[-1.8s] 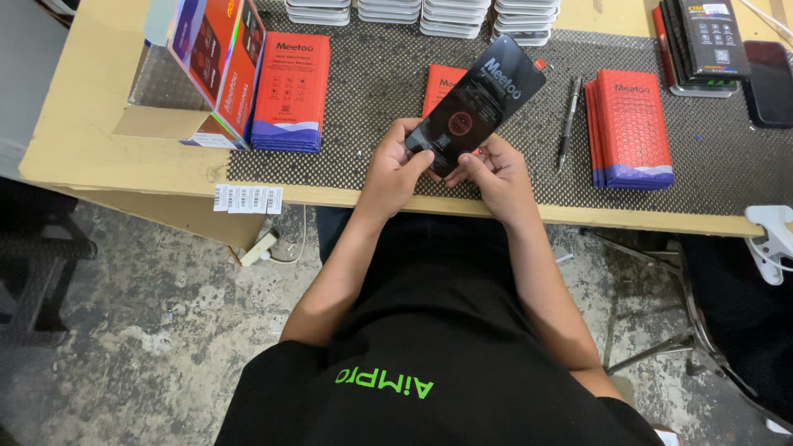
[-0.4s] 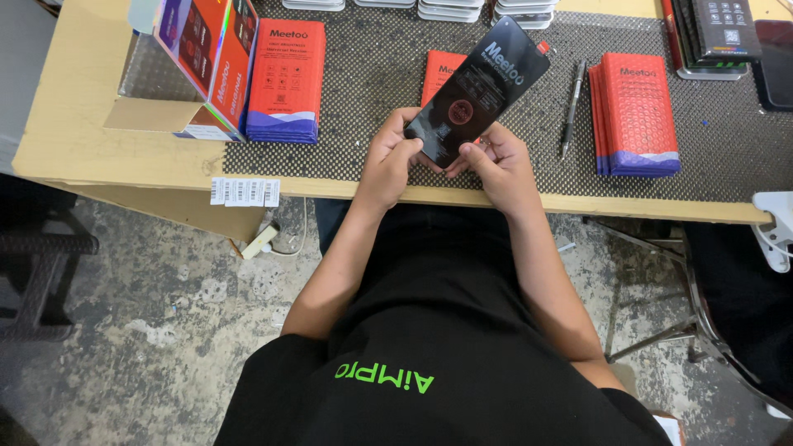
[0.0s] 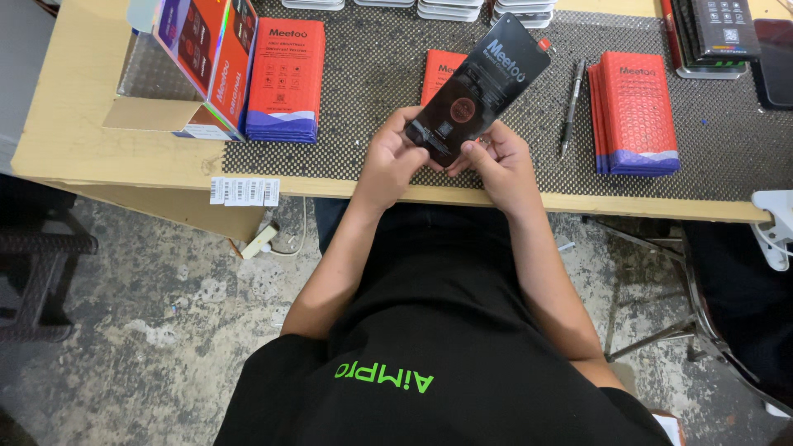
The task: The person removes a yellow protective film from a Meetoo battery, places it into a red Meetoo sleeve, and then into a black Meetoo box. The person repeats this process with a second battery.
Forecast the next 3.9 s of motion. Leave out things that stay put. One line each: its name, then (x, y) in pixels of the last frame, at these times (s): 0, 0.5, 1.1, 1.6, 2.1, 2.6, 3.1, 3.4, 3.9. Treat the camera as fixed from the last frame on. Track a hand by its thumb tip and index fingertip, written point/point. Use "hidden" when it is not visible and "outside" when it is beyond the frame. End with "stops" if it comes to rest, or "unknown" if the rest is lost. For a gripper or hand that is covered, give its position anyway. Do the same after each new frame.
left hand: (426, 158)/(433, 120) (435, 141)/(437, 122) (441, 144)/(440, 122) (408, 121)/(440, 115) (430, 147)/(443, 126) (428, 171)/(449, 129) (430, 159)/(449, 124) (432, 156)/(446, 125) (428, 168)/(450, 126)

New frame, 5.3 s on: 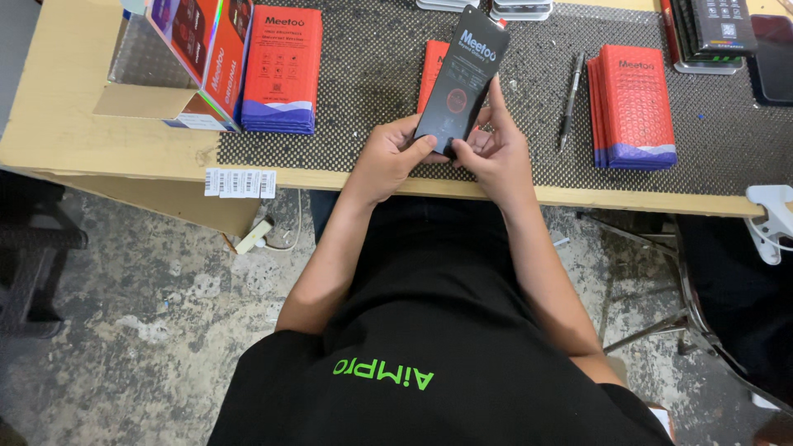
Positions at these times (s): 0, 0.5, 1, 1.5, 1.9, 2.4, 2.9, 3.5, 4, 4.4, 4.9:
phone screen with yellow back: (462, 82) (462, 81) (460, 82) (472, 73) (463, 75) (413, 87) (414, 90) (415, 87) (428, 96) (427, 99) (410, 110)
left hand: (439, 144)/(453, 136) (439, 144)/(454, 131) (435, 143)/(450, 128) (442, 147)/(446, 123) (443, 148)/(434, 96) (402, 122)/(425, 113) (385, 111)/(430, 124) (388, 106)/(431, 121) (393, 113)/(444, 121) (424, 138)/(418, 91) (401, 114)/(410, 89)
right hand: (456, 148)/(499, 83) (461, 144)/(502, 83) (443, 161)/(500, 82) (465, 150)/(464, 118) (453, 158)/(460, 114) (425, 177)/(419, 150) (425, 181)/(418, 154) (424, 179)/(417, 148) (428, 179)/(432, 154) (450, 164)/(450, 118) (443, 175)/(443, 129)

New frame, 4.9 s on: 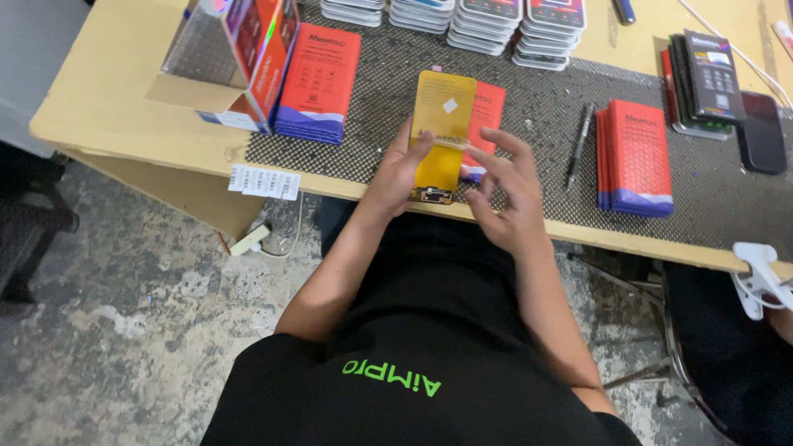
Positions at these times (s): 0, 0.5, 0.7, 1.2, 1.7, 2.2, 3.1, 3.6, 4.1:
phone screen with yellow back: (440, 136) (445, 135) (446, 137) (449, 137) (439, 131) (437, 129) (444, 139) (452, 144) (477, 142)
white barcode sticker: (291, 187) (291, 187) (291, 187) (302, 194) (440, 157) (439, 153) (438, 159) (443, 163) (469, 156)
left hand: (432, 139)/(442, 118) (442, 143)/(451, 119) (438, 143)/(451, 125) (444, 143)/(454, 122) (431, 134)/(440, 108) (428, 141)/(439, 112) (429, 139)/(437, 118) (433, 138)/(443, 129) (473, 131)/(464, 101)
right hand: (469, 199)/(473, 157) (311, 277)/(281, 234) (299, 251)/(291, 207) (336, 241)/(310, 219) (434, 166)/(450, 156) (429, 163)/(445, 156) (424, 167)/(483, 110) (466, 191)/(467, 157) (490, 211)/(494, 195)

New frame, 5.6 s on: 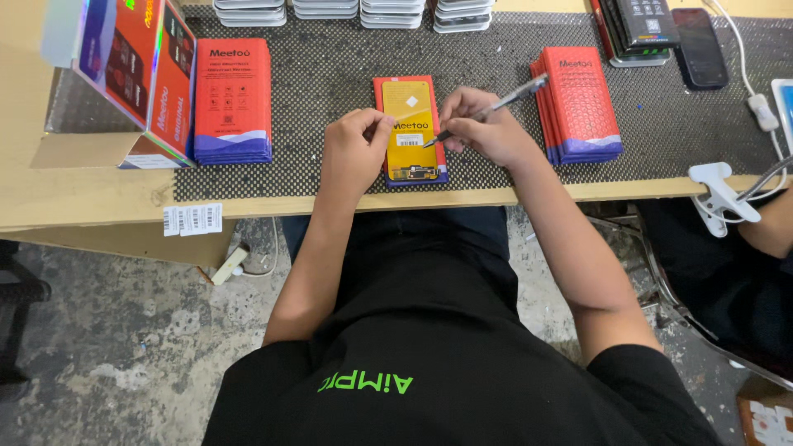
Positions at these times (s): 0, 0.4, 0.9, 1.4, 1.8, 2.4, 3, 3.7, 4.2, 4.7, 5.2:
black pen: (487, 110) (490, 115) (493, 114) (494, 109) (489, 107) (483, 105) (484, 108) (487, 108) (490, 109) (485, 88) (509, 104)
left hand: (393, 126)/(386, 136) (392, 124)/(390, 140) (388, 125)/(386, 133) (387, 125)/(386, 132) (387, 125)/(384, 133) (389, 127)/(386, 133) (390, 126)/(387, 134) (389, 127)/(388, 134) (387, 126)/(387, 136) (385, 147)/(388, 131) (389, 153)/(391, 143)
right hand: (446, 133)/(446, 133) (440, 144)/(442, 139) (436, 148)/(437, 138) (437, 140)/(438, 136) (432, 139)/(435, 134) (430, 138)/(439, 137) (429, 140)/(438, 138) (429, 141)/(439, 141) (430, 141)/(440, 142) (486, 116)/(503, 99) (412, 174)/(416, 147)

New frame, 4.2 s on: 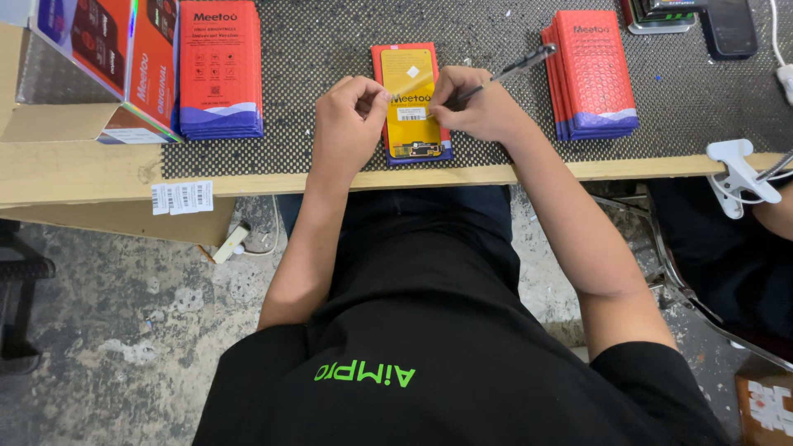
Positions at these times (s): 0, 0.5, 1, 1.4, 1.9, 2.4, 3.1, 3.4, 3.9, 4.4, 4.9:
phone screen with yellow back: (411, 103) (411, 103) (407, 104) (415, 79) (477, 66) (522, 63) (546, 86) (545, 88) (543, 89) (502, 101) hidden
red Meetoo bubble sleeve: (411, 104) (411, 104) (411, 104) (411, 104) (401, 101) (407, 108) (391, 133) (401, 140) (403, 131) (421, 123) (455, 87)
black pen: (494, 78) (494, 54) (526, 67) stops
left hand: (385, 100)/(384, 111) (383, 122)/(386, 105) (387, 129)/(389, 119) (431, 123)/(422, 94) (408, 141)/(411, 118) (434, 170)/(437, 144) (422, 177)/(427, 82) (426, 190)/(446, 97) (430, 178)/(446, 84) (445, 175)/(460, 84) (484, 130)/(427, 27)
right hand: (431, 117)/(442, 118) (491, 88)/(511, 70) (412, 152)/(417, 123) (413, 141)/(422, 96) (484, 123)/(484, 83) (499, 112)/(525, 85) (513, 108)/(547, 92) (510, 106)/(546, 92) (510, 106)/(541, 96) (486, 131)/(477, 107) (440, 187)/(452, 149)

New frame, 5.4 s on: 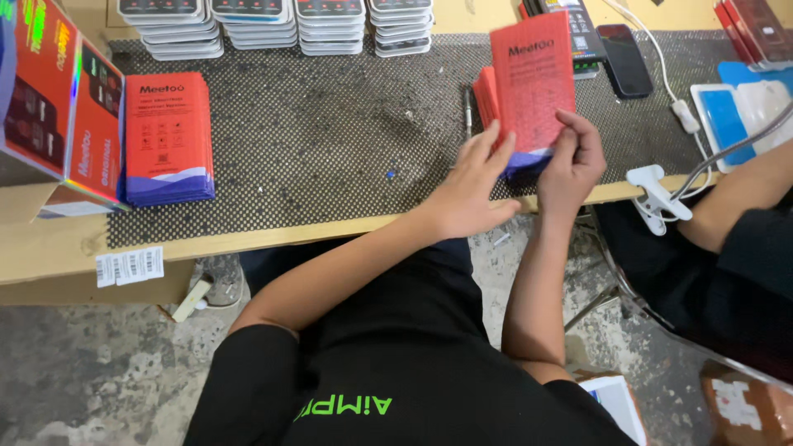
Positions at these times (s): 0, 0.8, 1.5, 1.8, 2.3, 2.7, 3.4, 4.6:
red Meetoo bubble sleeve: (534, 94) (506, 115) (521, 118) stops
red Meetoo bubble sleeve: (169, 136) (169, 136) (170, 137) (210, 138) (353, 154) (365, 173) (373, 184) (321, 159)
left hand: (521, 215)/(517, 140) (504, 217)/(498, 151) (245, 162)/(209, 138) (255, 174)/(200, 136) (357, 203)/(357, 150) (363, 211)/(364, 167) (367, 218)/(367, 178) (353, 192)/(320, 159)
right hand: (571, 134)/(561, 120) (556, 145)/(550, 135) (447, 189)/(442, 197) (439, 196)/(436, 198) (435, 168)/(431, 160) (445, 168)/(447, 161) (442, 189)/(440, 198) (486, 151)/(475, 139)

